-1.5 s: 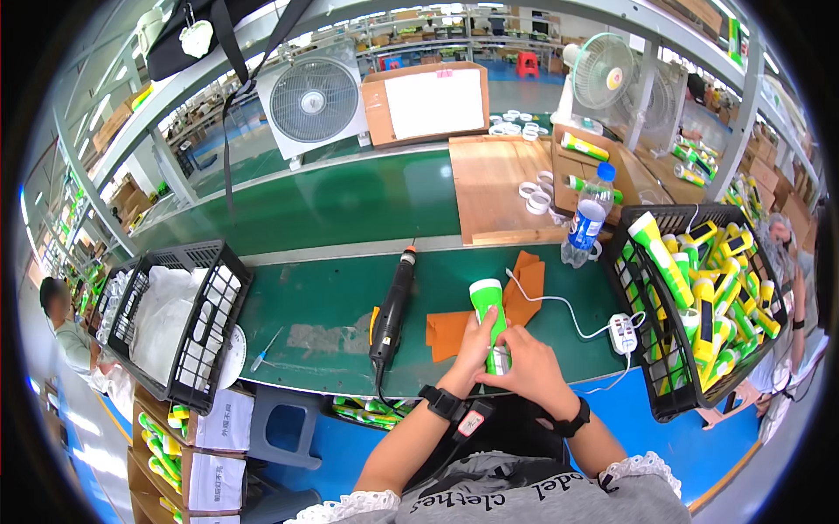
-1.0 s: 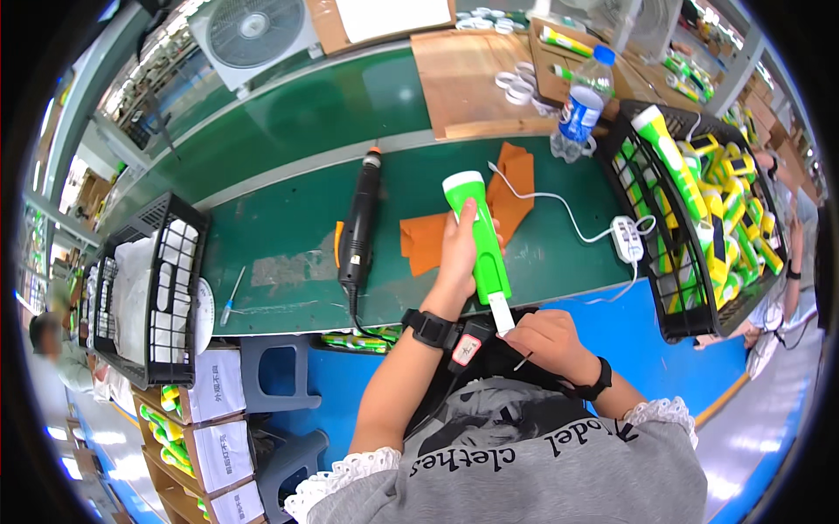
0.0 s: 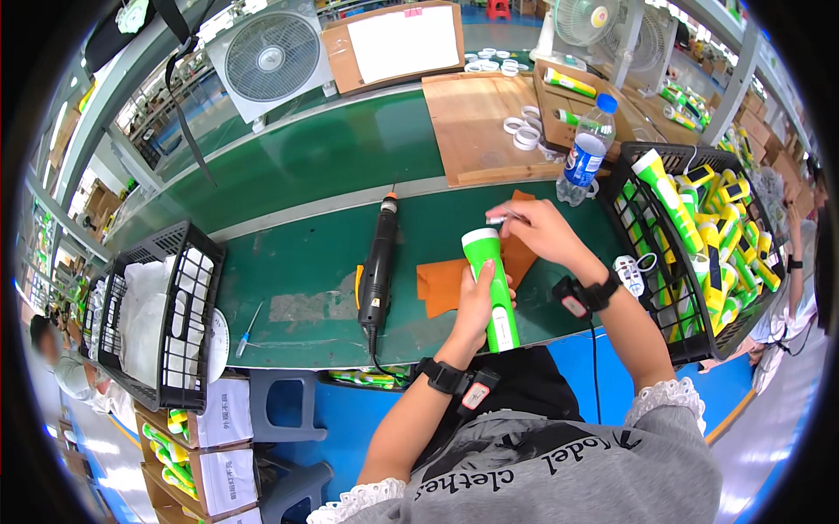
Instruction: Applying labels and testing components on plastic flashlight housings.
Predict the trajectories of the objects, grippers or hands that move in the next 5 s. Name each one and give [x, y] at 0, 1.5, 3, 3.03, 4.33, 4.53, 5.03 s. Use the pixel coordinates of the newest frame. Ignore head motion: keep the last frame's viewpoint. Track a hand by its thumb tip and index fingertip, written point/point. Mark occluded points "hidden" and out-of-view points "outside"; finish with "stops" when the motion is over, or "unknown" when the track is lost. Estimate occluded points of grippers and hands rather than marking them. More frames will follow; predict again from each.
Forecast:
white charging cable: [503, 219] [605, 300] [551, 309] stops
thin metal hook tool: hidden [539, 269] hidden hidden [615, 205] [514, 153] [510, 171]
left hand: [491, 262]/[496, 265] [521, 304]/[473, 251] [480, 283]/[486, 273] [481, 284]/[487, 273] [492, 231]/[479, 220] [469, 184]/[460, 185] [435, 180]/[436, 192]
right hand: [508, 225]/[496, 218] [525, 270]/[527, 268] [514, 349]/[535, 313] [514, 349]/[535, 313] [617, 213]/[618, 216] [516, 152]/[519, 168] [514, 171]/[504, 178]

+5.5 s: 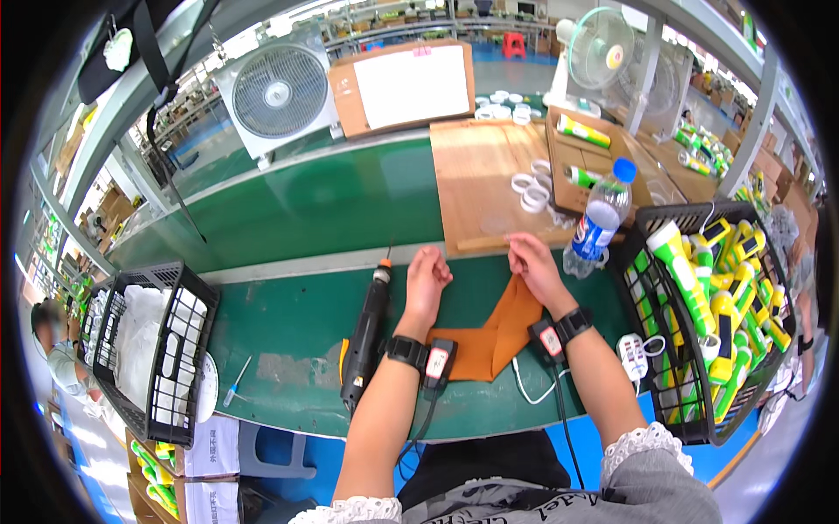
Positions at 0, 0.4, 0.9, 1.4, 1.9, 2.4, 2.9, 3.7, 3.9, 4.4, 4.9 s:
thin metal hook tool: [503, 240] [484, 276] [487, 267] hidden hidden hidden hidden [442, 257] [481, 269] stops
left hand: [435, 249]/[438, 257] [479, 275]/[481, 272] [477, 273]/[475, 273] [415, 251]/[420, 256] [397, 250]/[406, 260] [396, 253]/[404, 259] [399, 252]/[407, 258] [420, 247]/[430, 248] [462, 258]/[469, 257] stops
right hand: [514, 245]/[508, 242] [487, 283]/[482, 280] [494, 261]/[497, 258] [537, 229]/[533, 234] [546, 226]/[546, 240] [547, 226]/[549, 244] [545, 225]/[548, 244] [539, 226]/[534, 248] [511, 242]/[513, 269] [510, 243]/[505, 268] [506, 242]/[500, 254]

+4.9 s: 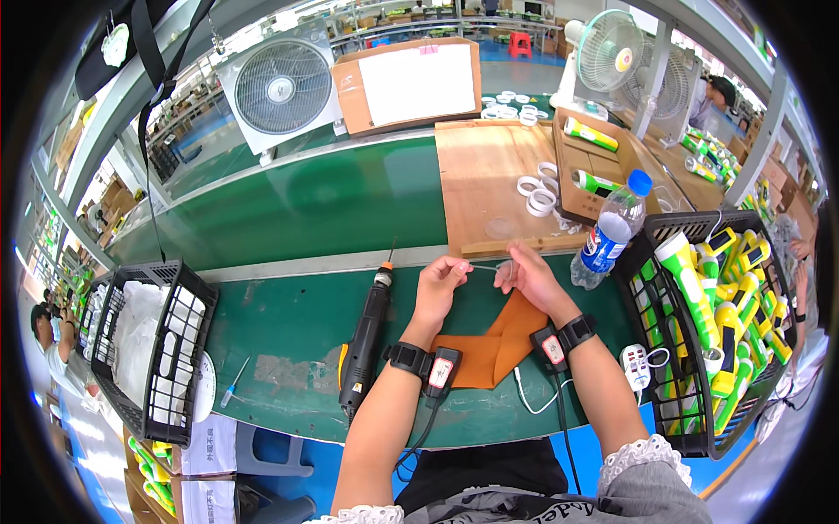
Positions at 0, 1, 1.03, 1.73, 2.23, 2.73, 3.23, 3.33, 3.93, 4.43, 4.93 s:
thin metal hook tool: [485, 267] [436, 302] [437, 302] [437, 303] [469, 299] [469, 284] [486, 279] [489, 280] [501, 279] [495, 278] [475, 264]
left hand: [467, 263]/[470, 266] [418, 247]/[422, 268] [416, 247]/[420, 270] [413, 249]/[422, 264] [440, 256]/[444, 233] [492, 277]/[498, 264] [487, 275]/[487, 279] [486, 273]/[486, 279] [493, 269]/[495, 280] [490, 265]/[491, 281] [453, 259]/[462, 273]
right hand: [512, 248]/[506, 259] [528, 246]/[541, 256] [528, 246]/[542, 256] [539, 243]/[543, 247] [509, 270]/[480, 251] [491, 285]/[481, 285] [501, 275]/[496, 273] [500, 275]/[495, 272] [508, 276]/[503, 269] [504, 277]/[504, 270] [485, 245]/[484, 249]

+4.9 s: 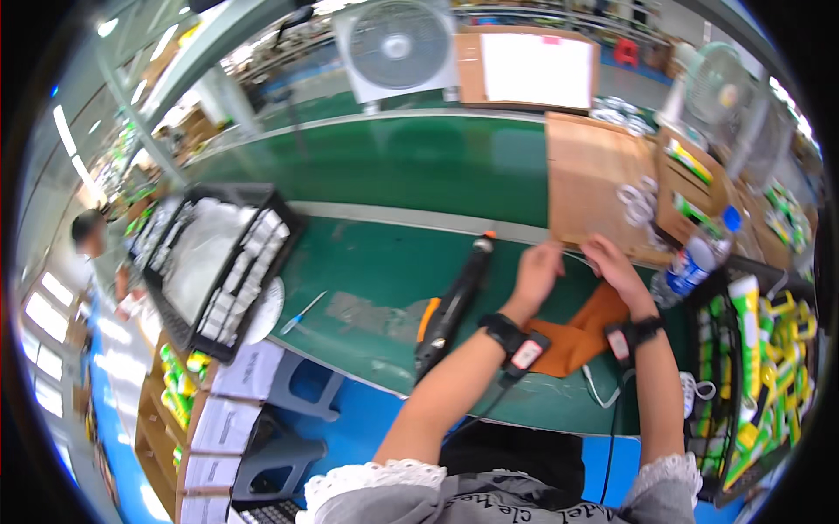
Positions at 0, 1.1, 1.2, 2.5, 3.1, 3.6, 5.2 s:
thin metal hook tool: [575, 258] [591, 332] [589, 338] [596, 338] stops
left hand: [558, 248]/[561, 264] [597, 308]/[582, 315] [597, 313]/[582, 320] [604, 311]/[585, 327] [605, 312]/[586, 327] [604, 312]/[584, 327] [598, 306]/[579, 313]
right hand: [589, 243]/[586, 247] [475, 215]/[488, 217] [473, 225]/[484, 227] [474, 243]/[491, 240] stops

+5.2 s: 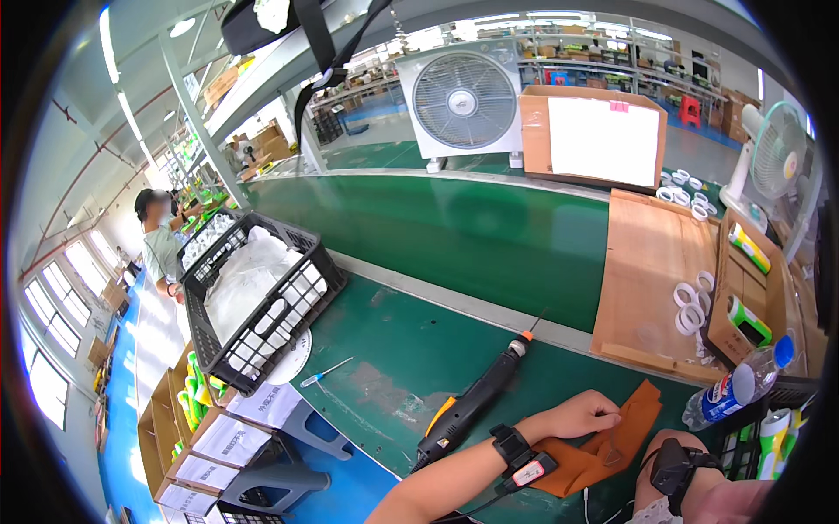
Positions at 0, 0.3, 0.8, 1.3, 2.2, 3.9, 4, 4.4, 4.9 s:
left hand: [618, 419]/[597, 422] [619, 419]/[595, 422] [614, 420]/[590, 422] [614, 417]/[589, 420] [621, 419]/[600, 422] [619, 416]/[597, 420] [619, 416]/[598, 420] [623, 416]/[601, 418] [630, 409]/[622, 414]

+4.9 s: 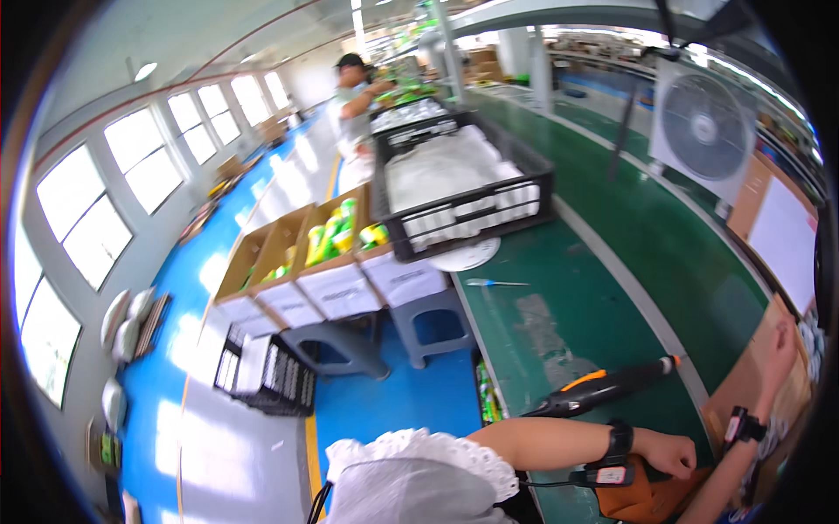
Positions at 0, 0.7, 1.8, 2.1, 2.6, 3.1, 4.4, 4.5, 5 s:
thin metal hook tool: hidden hidden [664, 487] [668, 486] [699, 389] [697, 390] [581, 252] stops
left hand: [685, 477]/[675, 478] [693, 459]/[684, 467] [679, 467]/[667, 470] [684, 462]/[671, 467] [690, 374]/[687, 390] [694, 382]/[689, 399] [585, 267]/[585, 267] [586, 267]/[586, 268] [594, 272]/[589, 272]
right hand: [783, 317]/[786, 310] [770, 358]/[772, 353] [695, 393]/[700, 395] [716, 388]/[718, 393] [720, 382]/[715, 383] [703, 391]/[705, 402] [691, 396]/[696, 411] [691, 395]/[697, 411] [700, 394]/[706, 412]

